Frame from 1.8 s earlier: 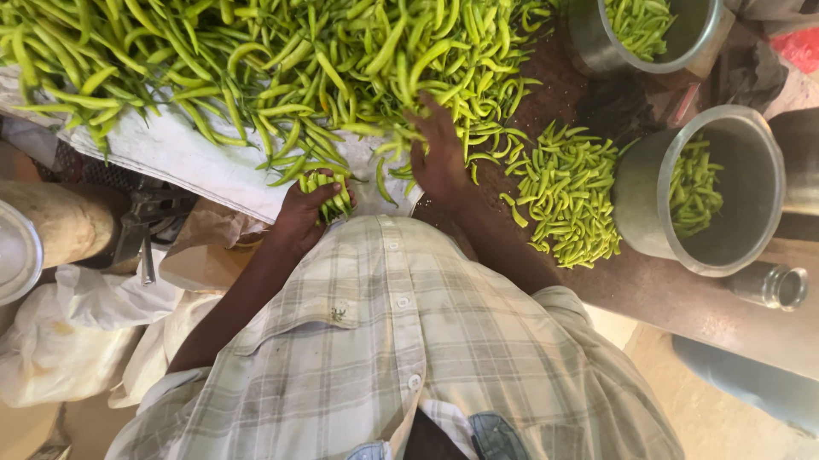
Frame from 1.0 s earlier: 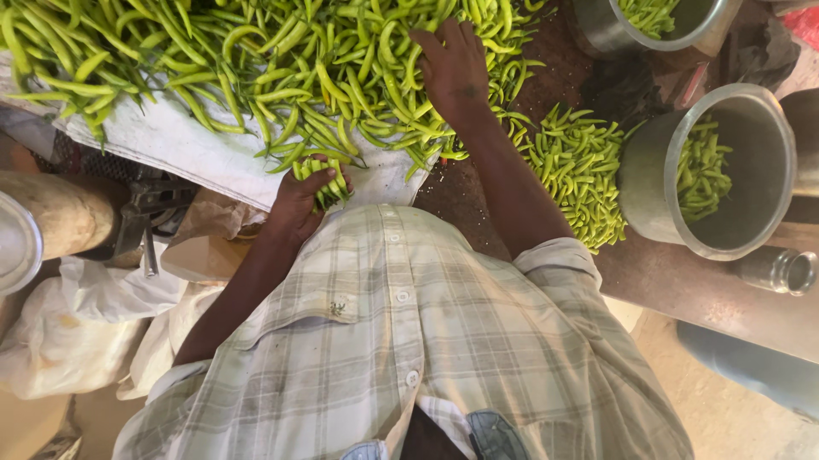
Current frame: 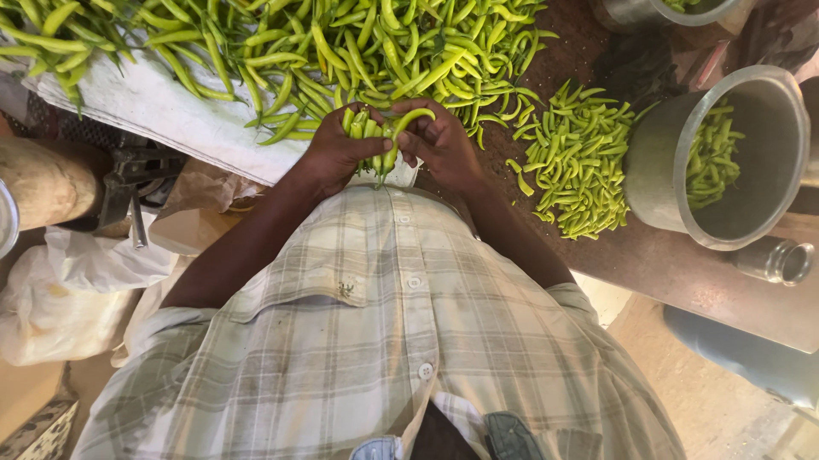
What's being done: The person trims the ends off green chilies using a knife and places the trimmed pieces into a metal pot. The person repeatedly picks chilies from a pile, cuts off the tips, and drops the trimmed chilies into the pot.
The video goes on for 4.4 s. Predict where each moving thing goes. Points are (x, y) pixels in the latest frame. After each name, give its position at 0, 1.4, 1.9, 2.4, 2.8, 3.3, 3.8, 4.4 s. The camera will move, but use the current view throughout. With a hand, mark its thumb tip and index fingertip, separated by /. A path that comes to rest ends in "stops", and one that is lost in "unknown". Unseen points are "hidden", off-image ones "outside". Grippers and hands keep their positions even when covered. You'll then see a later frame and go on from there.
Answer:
bunch of green chili pieces: (369, 139) (330, 128) (363, 122) (387, 139) (403, 148) (411, 153) (469, 139) hidden
curved green chili: hidden hidden hidden (418, 143) (429, 167) hidden hidden hidden
left hand: (388, 144)/(379, 120) (345, 122)/(330, 104) (382, 119)/(368, 96) (400, 156)/(401, 126) (417, 162)/(417, 133) (424, 157)/(417, 131) (479, 148)/(476, 116) (723, 143)/(706, 127)
right hand: (403, 136)/(399, 117) (384, 33)/(397, 23) (394, 156)/(395, 132) (414, 150)/(421, 137) (423, 164)/(434, 153) (523, 155)/(531, 149) (489, 205)/(487, 197) (531, 211)/(532, 205)

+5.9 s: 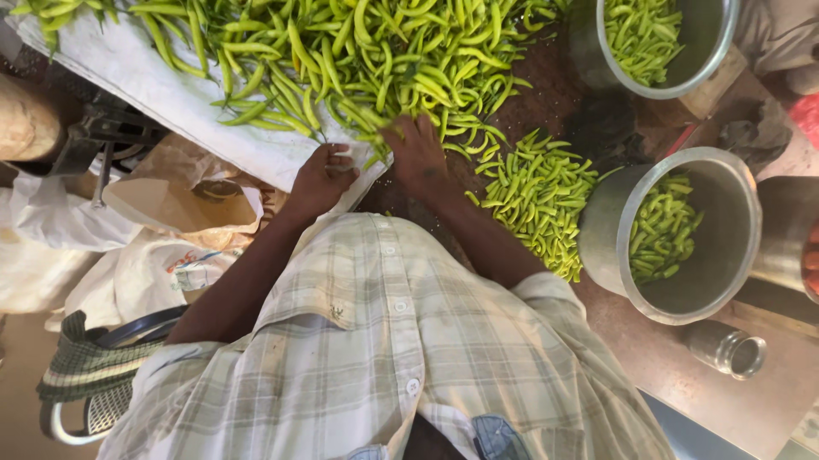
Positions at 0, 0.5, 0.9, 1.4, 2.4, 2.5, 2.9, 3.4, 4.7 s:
straight green chili: hidden (391, 152) (396, 174) (387, 164) hidden hidden hidden hidden hidden
long arched green chili: hidden hidden hidden hidden (390, 125) (420, 110) (382, 171) (384, 163) hidden
left hand: (357, 172)/(347, 150) (393, 172)/(396, 141) (349, 154)/(352, 143) (378, 170)/(392, 167) (340, 155)/(340, 145) (331, 153)/(333, 143) (372, 172)/(388, 170) (375, 172)/(380, 176) (303, 158)/(299, 153)
right hand: (396, 149)/(378, 125) (413, 158)/(419, 150) (405, 182)/(399, 168) (394, 162)/(391, 154) (393, 137)/(399, 126) (421, 125)/(430, 130) (387, 164)/(387, 162) (387, 166)/(384, 154) (383, 123)/(390, 116)

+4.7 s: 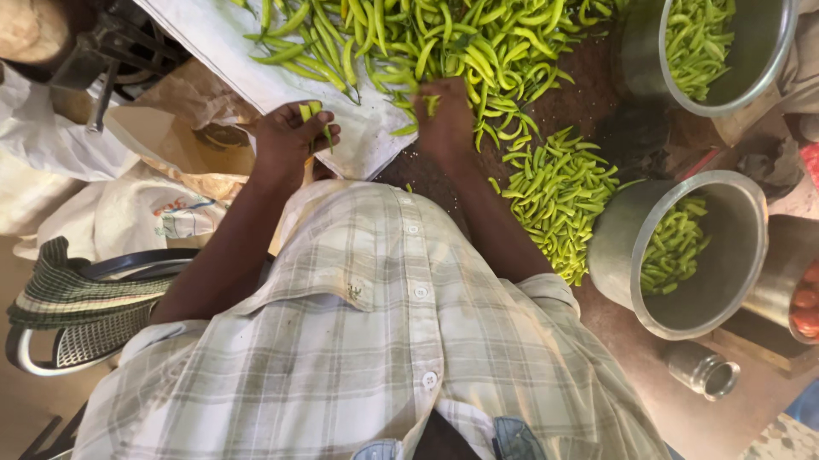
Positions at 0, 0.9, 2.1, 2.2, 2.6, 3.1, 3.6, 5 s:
bunch of green chili pieces: (314, 121) (372, 136) (340, 122) (344, 124) (345, 131) (310, 133) (306, 128) (395, 144)
left hand: (325, 115)/(320, 109) (382, 143)/(388, 141) (356, 118)/(362, 114) (359, 121)/(364, 118) (361, 131)/(367, 134) (313, 115)/(322, 113) (328, 120)/(325, 114) (411, 142)/(411, 138)
right hand: (413, 93)/(421, 88) (392, 134)/(392, 130) (363, 139)/(377, 146) (382, 114)/(390, 128) (368, 127)/(366, 121) (367, 97)/(377, 103) (365, 111)/(371, 127) (402, 154)/(399, 154)

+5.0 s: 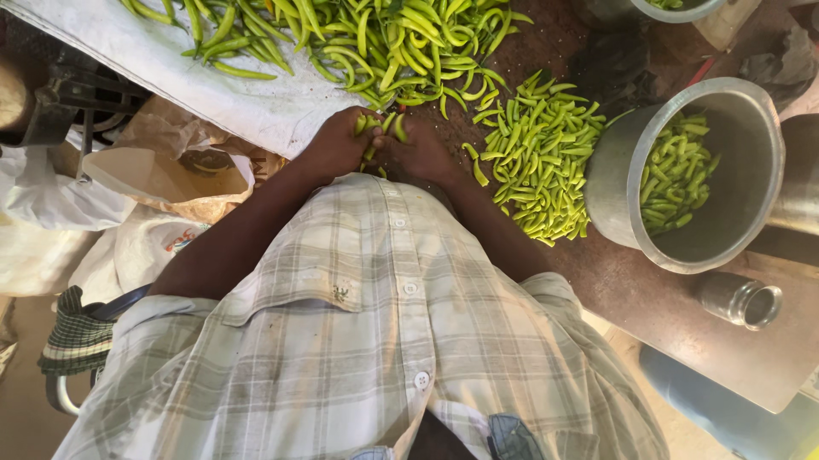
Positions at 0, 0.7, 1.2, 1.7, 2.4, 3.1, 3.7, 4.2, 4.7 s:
bunch of green chili pieces: (367, 132) (375, 146) (317, 129) (318, 142) (373, 134) (380, 139) (337, 126) (345, 120) (345, 110)
curved green chili: hidden hidden hidden hidden hidden hidden hidden (433, 96) (408, 127)
left hand: (382, 126)/(383, 122) (391, 141)/(386, 134) (308, 104)/(327, 108) (336, 133)/(334, 130) (390, 131)/(393, 123) (399, 137)/(404, 135) (340, 107)/(352, 102) (366, 114)/(365, 103) (371, 108)/(367, 100)
right hand: (375, 141)/(373, 141) (386, 152)/(386, 137) (479, 102)/(478, 89) (443, 71)/(448, 61) (400, 127)/(393, 108) (401, 133)/(400, 125) (432, 69)/(431, 46) (425, 105)/(443, 93) (412, 108)/(411, 113)

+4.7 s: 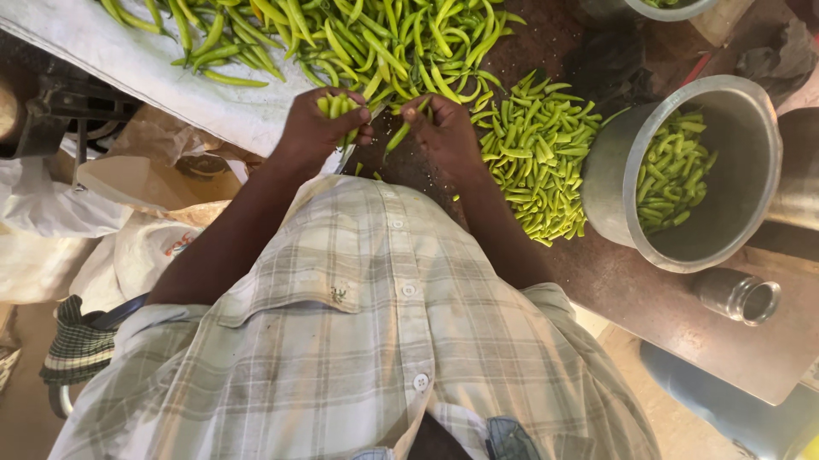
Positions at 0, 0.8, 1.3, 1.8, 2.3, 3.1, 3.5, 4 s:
bunch of green chili pieces: (339, 114) (349, 132) (307, 120) (353, 131) (361, 138) (321, 124) (325, 122) (362, 138)
plump green chili: hidden hidden (391, 53) (374, 137) hidden hidden hidden hidden
slender green chili: hidden hidden hidden hidden hidden hidden (459, 107) (381, 145)
left hand: (365, 112)/(361, 103) (368, 120)/(369, 121) (293, 92)/(324, 93) (374, 129)/(381, 123) (377, 131)/(378, 128) (333, 109)/(335, 96) (344, 113)/(340, 98) (381, 137)/(390, 130)
right hand: (407, 110)/(406, 115) (404, 102)/(402, 96) (392, 65)/(405, 61) (382, 116)/(388, 113) (379, 133)/(384, 126) (431, 94)/(440, 82) (444, 96)/(455, 94) (394, 124)/(395, 119)

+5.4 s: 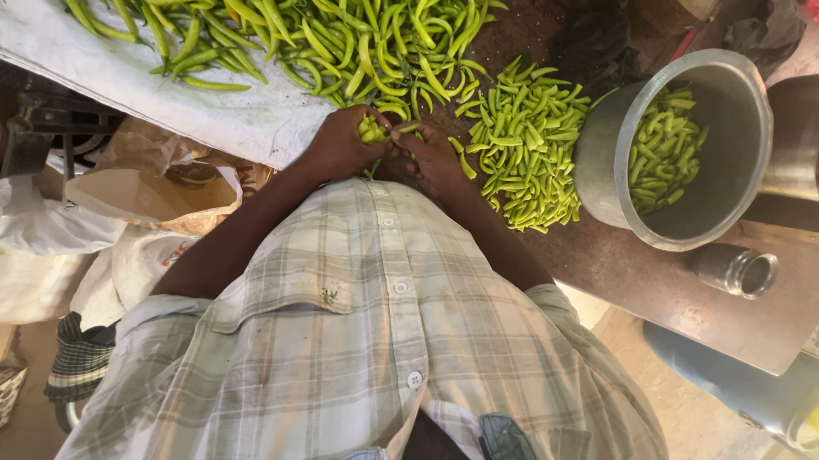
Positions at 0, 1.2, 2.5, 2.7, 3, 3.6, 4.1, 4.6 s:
bunch of green chili pieces: (372, 132) (307, 129) (352, 139) (328, 135) (321, 125) (354, 120) (359, 132) (321, 127)
thin green chili: hidden hidden hidden hidden hidden (385, 102) (378, 129) hidden
left hand: (386, 145)/(380, 129) (317, 116)/(317, 100) (373, 134)/(370, 128) (343, 125)/(344, 117) (324, 108)/(333, 99) (375, 118)/(375, 101) (378, 125)/(378, 116) (320, 113)/(330, 103)
right hand: (398, 135)/(398, 136) (446, 93)/(447, 97) (389, 138)/(392, 126) (447, 127)/(451, 115) (431, 51)/(454, 63) (372, 137)/(386, 141) (389, 134)/(392, 124) (439, 57)/(453, 61)

